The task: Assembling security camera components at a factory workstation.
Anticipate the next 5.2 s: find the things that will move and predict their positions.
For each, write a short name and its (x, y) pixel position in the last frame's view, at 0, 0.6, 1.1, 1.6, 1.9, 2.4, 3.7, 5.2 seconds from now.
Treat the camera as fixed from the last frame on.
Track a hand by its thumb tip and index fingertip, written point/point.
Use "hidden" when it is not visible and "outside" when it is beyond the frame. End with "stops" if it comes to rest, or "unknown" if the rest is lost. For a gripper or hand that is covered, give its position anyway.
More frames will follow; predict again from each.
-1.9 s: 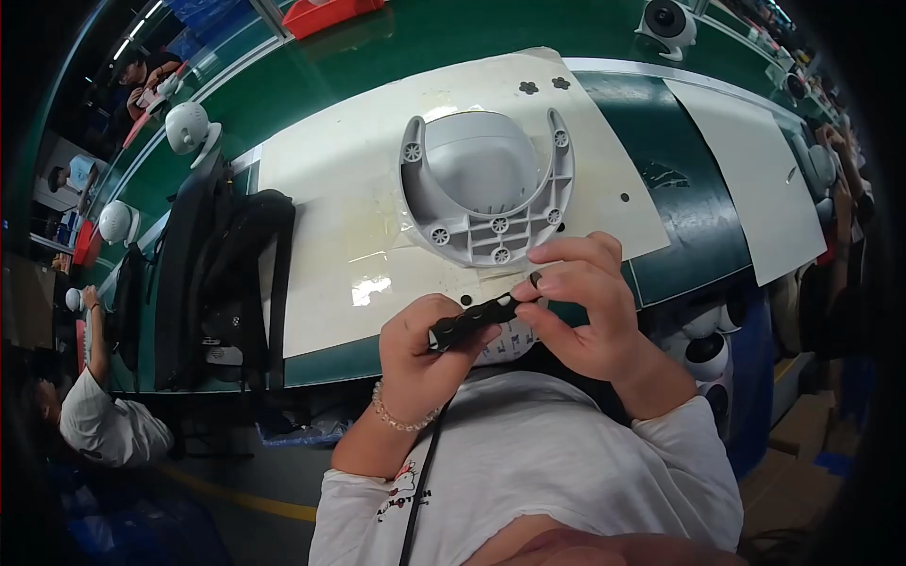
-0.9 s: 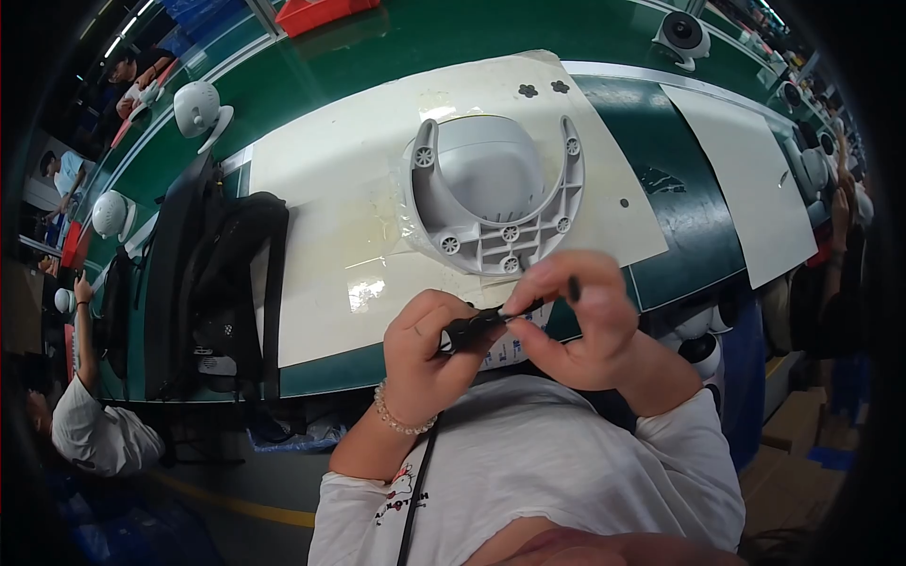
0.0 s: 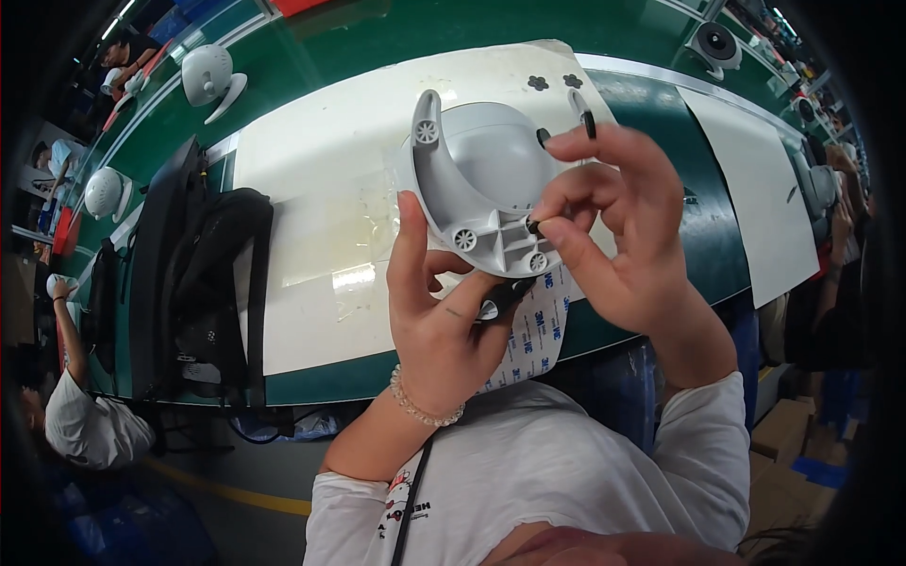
sheet of black adhesive foot pads: (527, 325) (525, 328) (524, 331) (526, 334) (523, 334) (517, 338) (509, 331) (509, 338)
white security camera with curved base: (495, 181) (497, 180) (500, 181) (497, 180) (486, 175) (499, 190) (494, 191) (485, 199)
left hand: (492, 288)/(507, 254) (500, 286)/(500, 252) (505, 284)/(502, 253) (503, 290)/(502, 264) (497, 295)/(505, 268) (493, 310)/(509, 287) (479, 327)/(508, 301) (469, 315)/(479, 292)
right hand: (560, 229)/(582, 123) (573, 272)/(589, 195) (549, 266)/(581, 165) (527, 257)/(532, 244) (492, 251)/(482, 231) (528, 329)/(524, 306) (518, 407)/(500, 426) (599, 151)/(619, 104)

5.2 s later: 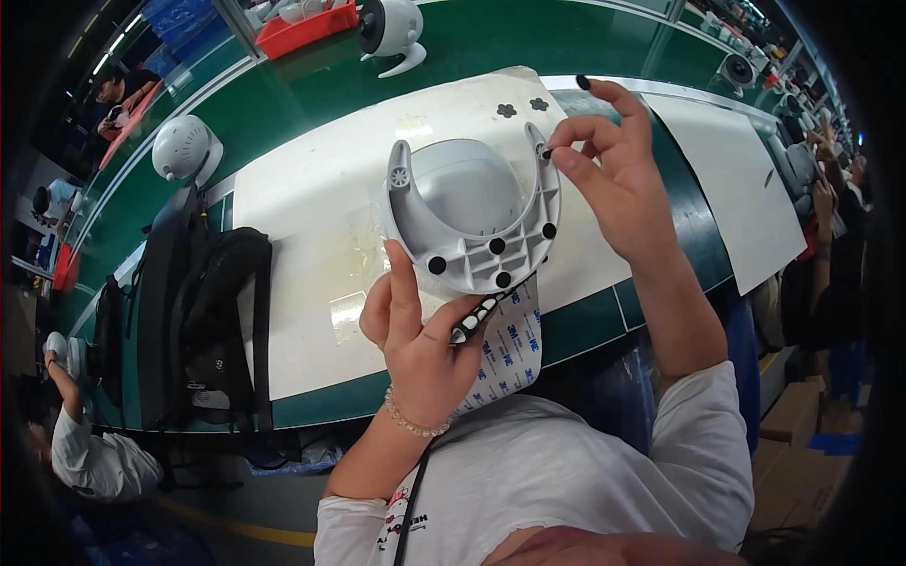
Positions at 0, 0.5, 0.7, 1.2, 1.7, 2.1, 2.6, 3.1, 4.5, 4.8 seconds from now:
sheet of black adhesive foot pads: (505, 340) (504, 340) (508, 341) (507, 342) (494, 344) (435, 359) (437, 359) (434, 362) (442, 359) (449, 352)
white security camera with curved base: (470, 209) (465, 207) (460, 213) (427, 216) (468, 206) (368, 34) (383, 30) stops
white security camera with curved base: (391, 30) (391, 30) (391, 30) (391, 30) (391, 30) (391, 30) (480, 6) (503, 23) (454, 191) (454, 191)
left hand: (466, 325)/(474, 298) (467, 327)/(476, 295) (470, 328)/(481, 296) (472, 328)/(484, 299) (466, 344)/(461, 323) (417, 361)/(399, 339) (420, 369)/(403, 344) (415, 369)/(400, 343) (431, 352)/(405, 332) (438, 354)/(413, 336)
right hand: (561, 159)/(573, 116) (550, 162)/(546, 118) (457, 169)/(451, 155) (463, 189)/(433, 167) (555, 122)/(521, 141) (389, 60)/(385, 53) (507, 56)/(498, 52) outside (490, 342)/(460, 284) (489, 321)/(470, 289)

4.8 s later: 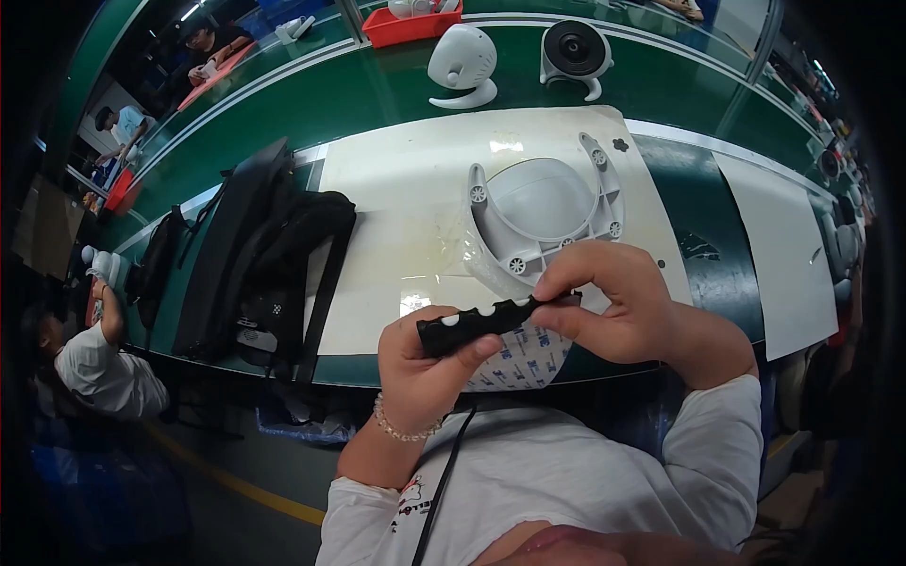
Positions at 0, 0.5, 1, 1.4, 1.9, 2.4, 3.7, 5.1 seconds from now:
sheet of black adhesive foot pads: (507, 342) (510, 344) (516, 351) (507, 351) (528, 333) (518, 333) (547, 333) (554, 339)
left hand: (496, 343)/(478, 322) (498, 333)/(481, 326) (507, 338)/(486, 326) (504, 349)/(493, 336) (520, 338)/(506, 325) (514, 347)/(504, 331) (526, 323)/(518, 301) (534, 326)/(534, 303)
right hand: (547, 325)/(539, 293) (544, 323)/(548, 297) (536, 342)/(559, 324) (525, 373)/(539, 360) (547, 313)/(573, 251) (545, 395)/(536, 345) (622, 270)/(594, 242) (616, 285)/(638, 210)

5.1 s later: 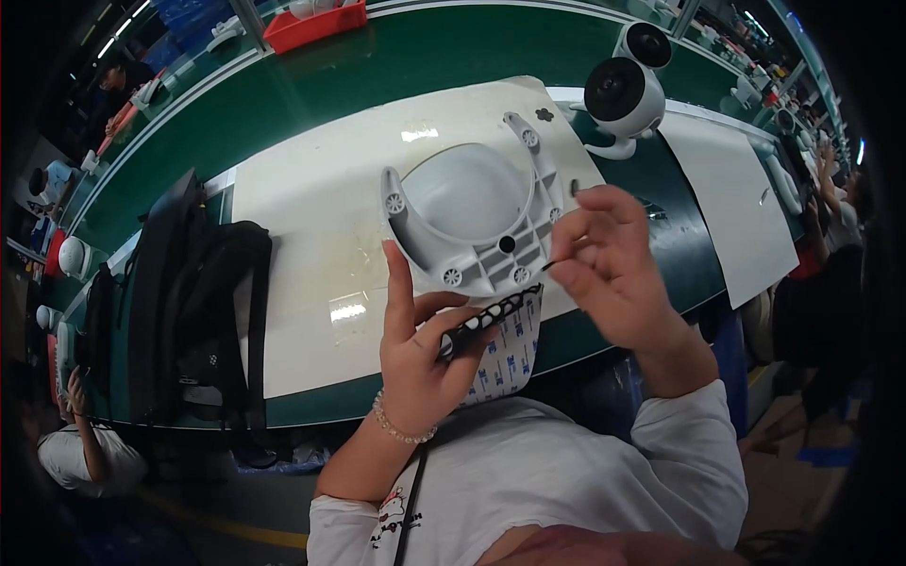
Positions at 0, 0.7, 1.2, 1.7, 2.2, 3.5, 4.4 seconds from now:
sheet of black adhesive foot pads: (504, 340) (505, 341) (507, 341) (506, 341) (503, 341) (497, 371) (500, 371)
left hand: (481, 328)/(476, 306) (486, 313)/(469, 299) (483, 317)/(467, 302) (483, 315)/(464, 301) (480, 315)/(458, 302) (487, 383)/(474, 365) (491, 369)/(482, 355)
right hand: (564, 273)/(578, 188) (559, 302)/(570, 253) (577, 233)/(580, 220) (579, 231)/(580, 214) (561, 250)/(566, 223) (521, 379)/(531, 331) (515, 364)/(535, 337)

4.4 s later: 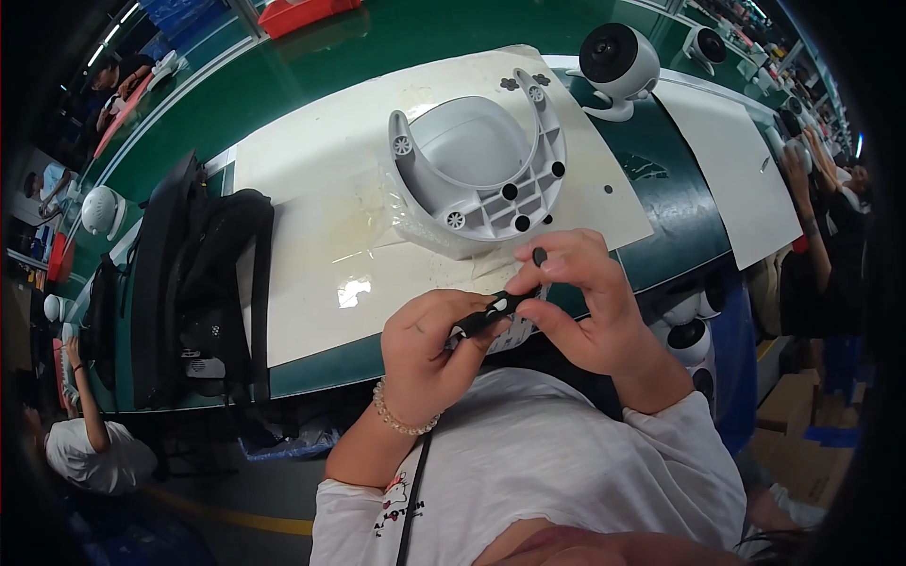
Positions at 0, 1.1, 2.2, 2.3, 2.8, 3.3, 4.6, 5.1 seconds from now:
sheet of black adhesive foot pads: (504, 320) (485, 313) (493, 308) (500, 295) (511, 295) (506, 296) (500, 301) (498, 303)
white security camera with curved base: (474, 157) (474, 157) (475, 159) (471, 158) (464, 172) (478, 162) stops
left hand: (496, 321)/(485, 305) (471, 303)/(461, 285) (473, 272)/(468, 253) (477, 272)/(472, 254) (479, 278)/(478, 261) (482, 275)/(474, 261) (475, 268)/(466, 262) (472, 268)/(461, 262)
right hand: (520, 312)/(538, 277) (514, 284)/(516, 243) (507, 266)/(470, 263) (506, 228)/(473, 153) (428, 148)/(414, 52) (530, 107)/(539, 77) (544, 115)/(547, 109) (551, 83)/(540, 88)

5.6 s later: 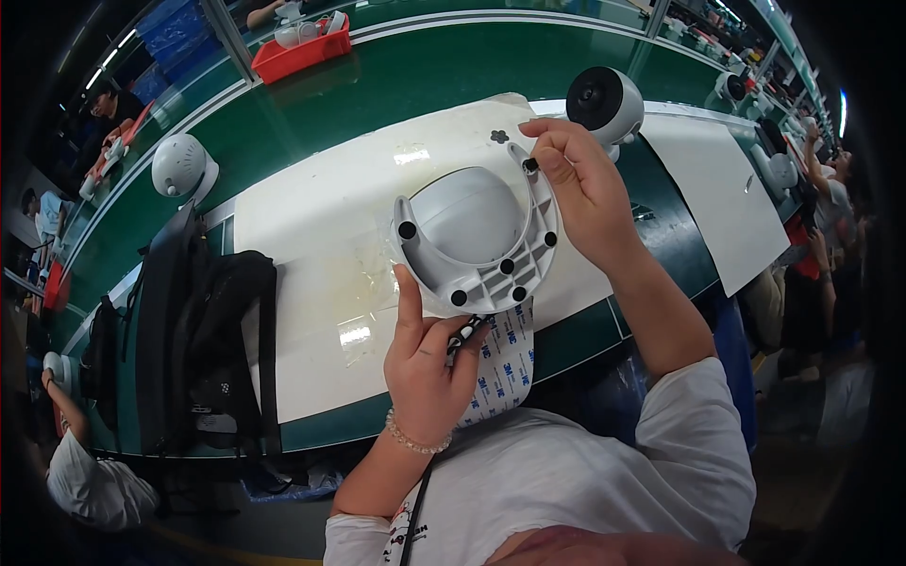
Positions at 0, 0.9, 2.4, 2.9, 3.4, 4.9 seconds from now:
sheet of black adhesive foot pads: (498, 359) (498, 362) (496, 365) (496, 364) (491, 362) (383, 387)
white security camera with curved base: (183, 168) (183, 168) (183, 168) (183, 168) (183, 168) (310, 123)
left hand: (472, 326)/(462, 322) (472, 328)/(461, 321) (474, 326)/(459, 321) (473, 327)/(457, 322) (465, 341)/(449, 334) (360, 369)/(345, 351)
right hand: (544, 149)/(538, 157) (538, 158)/(545, 158) (525, 160)/(498, 160) (546, 159)/(504, 160) (527, 187)/(500, 180) (436, 43)/(428, 58)

